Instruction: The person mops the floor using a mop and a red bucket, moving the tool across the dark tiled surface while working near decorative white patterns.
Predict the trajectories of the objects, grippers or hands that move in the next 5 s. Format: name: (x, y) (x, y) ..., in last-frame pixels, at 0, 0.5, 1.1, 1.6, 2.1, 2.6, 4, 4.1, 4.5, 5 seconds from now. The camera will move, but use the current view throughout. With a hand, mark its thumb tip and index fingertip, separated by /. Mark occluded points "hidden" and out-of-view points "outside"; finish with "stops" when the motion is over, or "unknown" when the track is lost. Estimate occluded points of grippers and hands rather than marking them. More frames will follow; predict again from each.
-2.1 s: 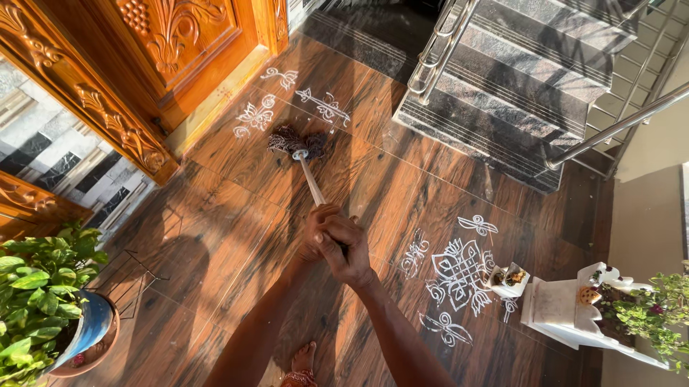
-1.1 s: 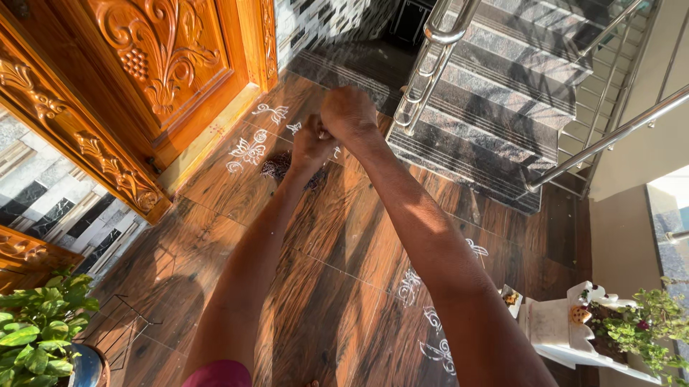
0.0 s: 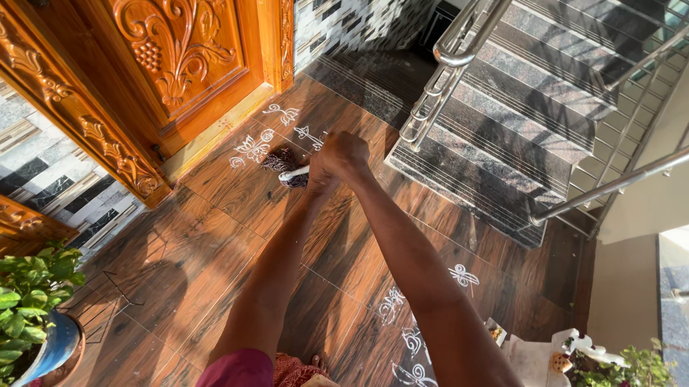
string mop with white handle: (290, 174) (270, 165) (243, 158) (217, 152) (221, 158) (226, 156) (346, 142) (334, 145) (324, 153) (313, 139)
left hand: (356, 167)/(349, 151) (356, 172)/(353, 159) (326, 178)/(324, 172) (301, 155)/(297, 148) (320, 169)/(314, 167) (327, 168)/(322, 170) (411, 210)/(409, 192) (415, 208)/(411, 187) (406, 183)/(395, 178) (379, 173)/(371, 148)
right hand: (332, 149)/(336, 149) (343, 160)/(353, 167) (311, 177)/(315, 179) (284, 159)/(293, 160) (308, 168)/(315, 172) (315, 169)/(324, 175) (394, 199)/(399, 212) (397, 198)/(403, 213) (390, 182)/(395, 194) (363, 157)/(358, 157)

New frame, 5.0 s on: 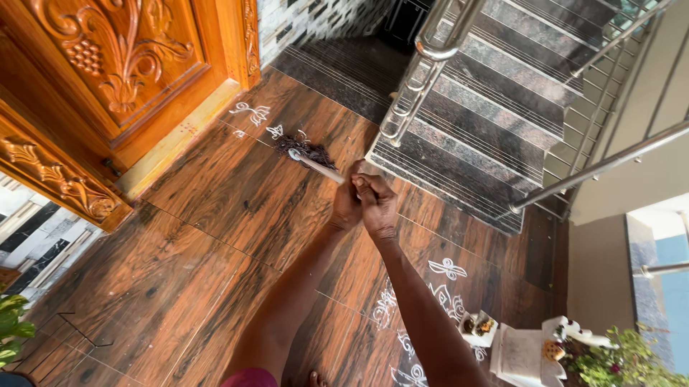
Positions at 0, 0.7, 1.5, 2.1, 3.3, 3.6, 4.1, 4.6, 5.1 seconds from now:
string mop with white handle: (301, 157) (284, 124) (278, 125) (267, 134) (286, 108) (278, 90) (267, 58) (244, 53) (231, 84)
left hand: (376, 191)/(366, 163) (347, 188)/(342, 186) (333, 167)/(325, 161) (321, 116)/(317, 120) (346, 124)/(336, 124) (337, 99)/(332, 105) (306, 75)/(297, 87) (276, 82)/(262, 81) (288, 73)/(280, 66)
right hand: (360, 179)/(355, 177) (330, 170)/(328, 178) (307, 144)/(308, 148) (292, 91)/(285, 99) (332, 98)/(327, 105) (330, 90)/(324, 97) (298, 66)/(294, 73) (252, 41)/(250, 53) (258, 21)/(255, 36)

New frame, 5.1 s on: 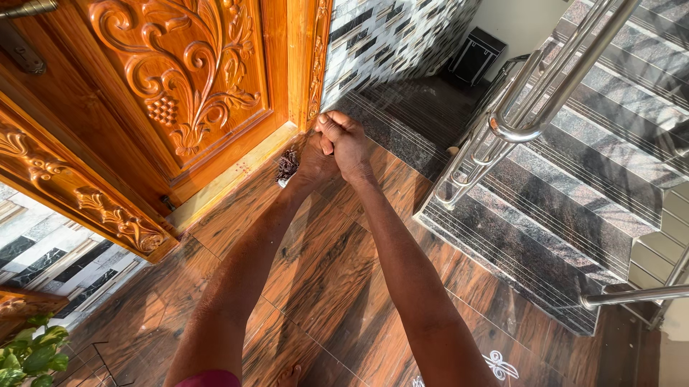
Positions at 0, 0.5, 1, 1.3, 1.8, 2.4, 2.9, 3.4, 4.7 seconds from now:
string mop with white handle: (286, 170) (295, 149) (299, 136) (312, 157) (363, 165) (419, 186) (436, 215) (434, 206) (394, 192)
left hand: (349, 154)/(341, 148) (345, 145)/(338, 144) (350, 160)/(340, 155) (383, 172)/(376, 169) (461, 206)/(454, 198) (493, 258)/(485, 253) (512, 290)/(506, 282) (484, 211)/(477, 217) (454, 222)/(447, 214)
right hand: (323, 115)/(318, 129) (319, 113)/(316, 123) (327, 125)/(326, 136) (368, 147)/(369, 160) (459, 173)/(460, 189) (510, 232)/(505, 247) (550, 266)/(542, 289) (497, 199)/(485, 218) (458, 200)/(444, 218)

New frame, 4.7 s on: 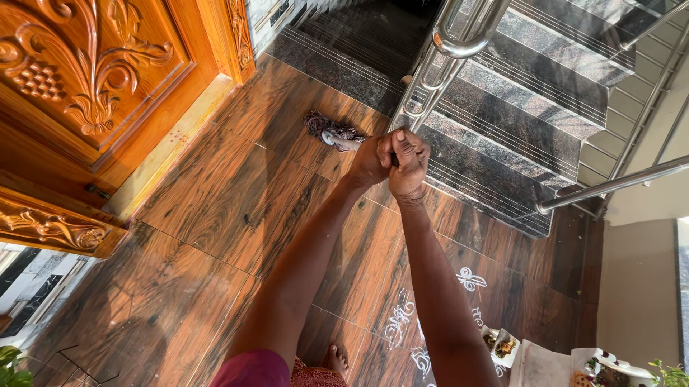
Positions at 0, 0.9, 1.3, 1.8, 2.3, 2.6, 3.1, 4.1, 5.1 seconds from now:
string mop with white handle: (335, 138) (353, 164) (378, 189) (375, 238) (286, 297) (266, 329) outside outside outside
left hand: (404, 158)/(396, 152) (452, 165)/(453, 169) (524, 229)/(520, 225) (496, 250)/(501, 238) (438, 267)/(439, 256) (408, 275)/(406, 263) (433, 303)/(429, 292) (471, 369)/(455, 352) outside
right hand: (401, 135)/(389, 157) (466, 131)/(456, 145) (590, 201)/(572, 217) (617, 259)/(586, 271) (574, 284)/(541, 300) (509, 293)/(491, 311) (578, 370)/(551, 383) outside outside

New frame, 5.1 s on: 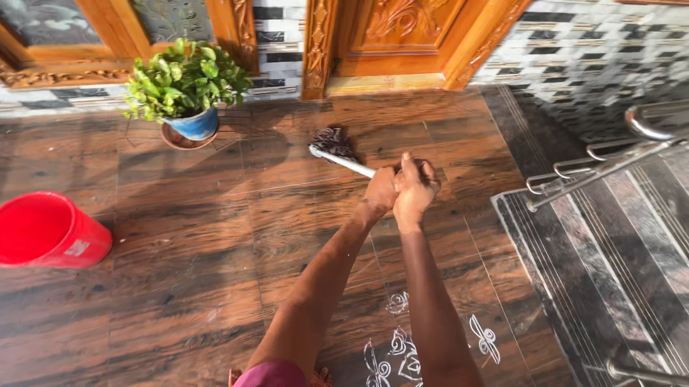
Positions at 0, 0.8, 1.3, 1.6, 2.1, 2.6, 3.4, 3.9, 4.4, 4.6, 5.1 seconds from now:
string mop with white handle: (328, 155) (332, 153) (314, 125) (336, 132) (317, 97) (310, 102) (312, 81) (332, 78) (338, 70) (340, 70) (326, 98)
left hand: (415, 176)/(407, 177) (415, 188)/(406, 191) (357, 142)/(354, 147) (309, 110)/(308, 113) (307, 118)/(303, 122) (284, 112)/(281, 116) (284, 108)/(289, 111) (321, 102)/(336, 106) (329, 107)/(336, 116) (335, 104)/(337, 117) (400, 148)/(395, 142)
right hand: (406, 153)/(407, 169) (424, 164)/(422, 182) (349, 116)/(352, 131) (300, 81)/(304, 97) (293, 96)/(297, 109) (277, 101)/(280, 105) (279, 92)/(283, 95) (324, 82)/(326, 88) (329, 95)/(334, 98) (336, 94)/(338, 96) (413, 121)/(407, 132)

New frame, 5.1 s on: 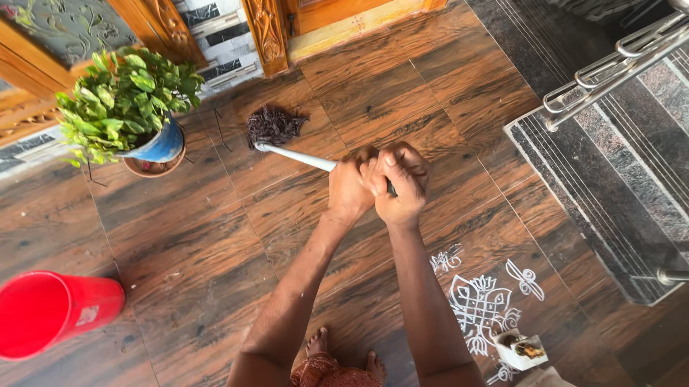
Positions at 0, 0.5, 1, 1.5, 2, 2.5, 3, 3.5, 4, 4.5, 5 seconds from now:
string mop with white handle: (272, 147) (241, 144) (270, 201) (290, 217) (274, 195) (293, 220) (285, 157) (324, 185) (316, 162) (324, 210) (325, 214)
left hand: (382, 166)/(374, 159) (349, 182)/(347, 183) (360, 192)/(356, 192) (417, 212)/(408, 202) (375, 227)/(366, 215) (403, 212)/(396, 209) (379, 184)/(372, 190) (439, 196)/(437, 187) (407, 157)/(401, 159) (398, 136)/(390, 131) (410, 170)/(400, 172)
right hand: (390, 156)/(386, 170) (347, 179)/(350, 192) (364, 195)/(363, 207) (424, 207)/(426, 219) (377, 233)/(363, 241) (426, 204)/(410, 214) (366, 204)/(363, 212) (459, 192)/(434, 192) (402, 145)/(392, 160) (401, 126)/(386, 146) (400, 174)/(388, 192)

